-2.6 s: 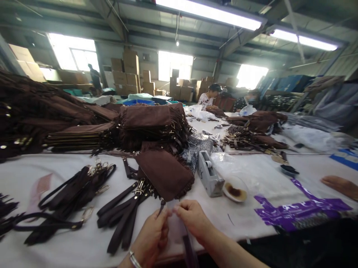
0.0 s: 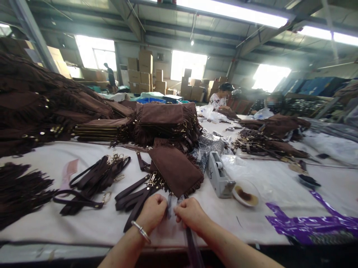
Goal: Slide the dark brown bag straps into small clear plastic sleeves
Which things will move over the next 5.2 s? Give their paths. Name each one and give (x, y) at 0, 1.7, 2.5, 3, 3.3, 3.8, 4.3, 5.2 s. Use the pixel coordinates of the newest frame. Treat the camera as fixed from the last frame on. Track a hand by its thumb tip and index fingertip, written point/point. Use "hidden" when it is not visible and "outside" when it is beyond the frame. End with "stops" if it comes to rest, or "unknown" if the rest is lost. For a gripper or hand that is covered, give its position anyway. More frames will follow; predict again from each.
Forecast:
dark brown strap with metal clasp: (191, 244) (185, 224) (191, 241) (189, 235) (186, 236) (186, 235) (188, 237) (187, 221)
small clear plastic sleeve: (173, 216) (174, 214) (166, 207) (169, 199) (167, 200) (170, 203) (170, 204) (177, 207)
left hand: (166, 202)/(166, 207) (165, 190)/(166, 197) (172, 193)/(171, 200) (172, 194)/(167, 202) (170, 201)/(170, 205) (165, 204)/(165, 206) (168, 196)/(168, 206) (173, 198)/(171, 206)
right hand: (176, 210)/(177, 218) (188, 202)/(184, 201) (173, 198)/(171, 199) (173, 198)/(173, 200) (171, 199)/(170, 200) (168, 200)/(169, 202) (170, 200)/(171, 202) (235, 174)/(233, 179)

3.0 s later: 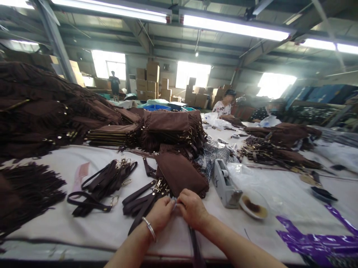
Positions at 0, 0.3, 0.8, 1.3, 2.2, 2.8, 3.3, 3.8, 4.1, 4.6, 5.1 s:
dark brown strap with metal clasp: (195, 244) (193, 245) (192, 244) (194, 245) (193, 230) (195, 236) (196, 242) (193, 246) (193, 246) (196, 247) (199, 255)
small clear plastic sleeve: (175, 205) (173, 206) (176, 210) (176, 210) (182, 214) (183, 213) (183, 212) (175, 211) stops
left hand: (179, 200)/(173, 208) (176, 207)/(176, 212) (171, 211)/(171, 212) (174, 201)/(174, 212) (179, 204)/(177, 212) unknown
right hand: (179, 205)/(179, 206) (178, 205)/(176, 206) (174, 206)/(175, 208) (177, 206)/(177, 208) (242, 182)/(240, 188) (241, 195)/(241, 201) (218, 212)/(220, 223) (177, 207)/(177, 216) (175, 208)/(177, 215) (176, 209)/(178, 216) (180, 214)/(177, 219)

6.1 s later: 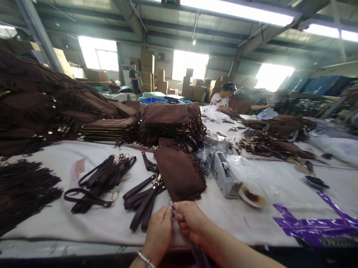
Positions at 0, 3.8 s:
left hand: (171, 207)/(172, 221) (164, 206)/(163, 209)

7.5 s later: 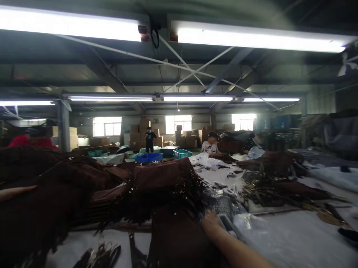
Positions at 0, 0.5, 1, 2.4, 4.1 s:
right hand: (206, 224)/(203, 226) (207, 223)/(204, 226) outside outside outside

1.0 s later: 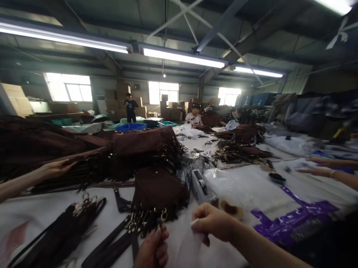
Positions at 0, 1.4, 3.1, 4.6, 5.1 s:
dark brown strap with metal clasp: hidden (166, 235) (179, 250) (182, 252) (182, 254)
small clear plastic sleeve: (190, 246) outside (175, 243) (178, 248) (176, 248)
right hand: (191, 225)/(196, 229) (182, 261)/outside (171, 216)/(172, 229) (174, 242)/(176, 245) (174, 247)/(176, 248)

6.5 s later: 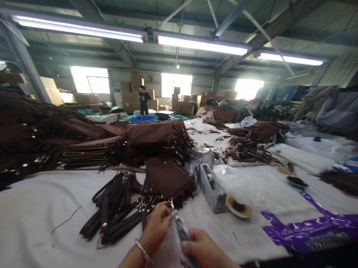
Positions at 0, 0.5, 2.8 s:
dark brown strap with metal clasp: (183, 235) (188, 236) (184, 222)
small clear plastic sleeve: (178, 237) (181, 231) (176, 216)
left hand: (170, 216)/(170, 220) (175, 213)/(171, 217) (168, 201)/(167, 203)
right hand: (183, 250)/(180, 248) (183, 227)/(183, 229) (174, 201)/(170, 198)

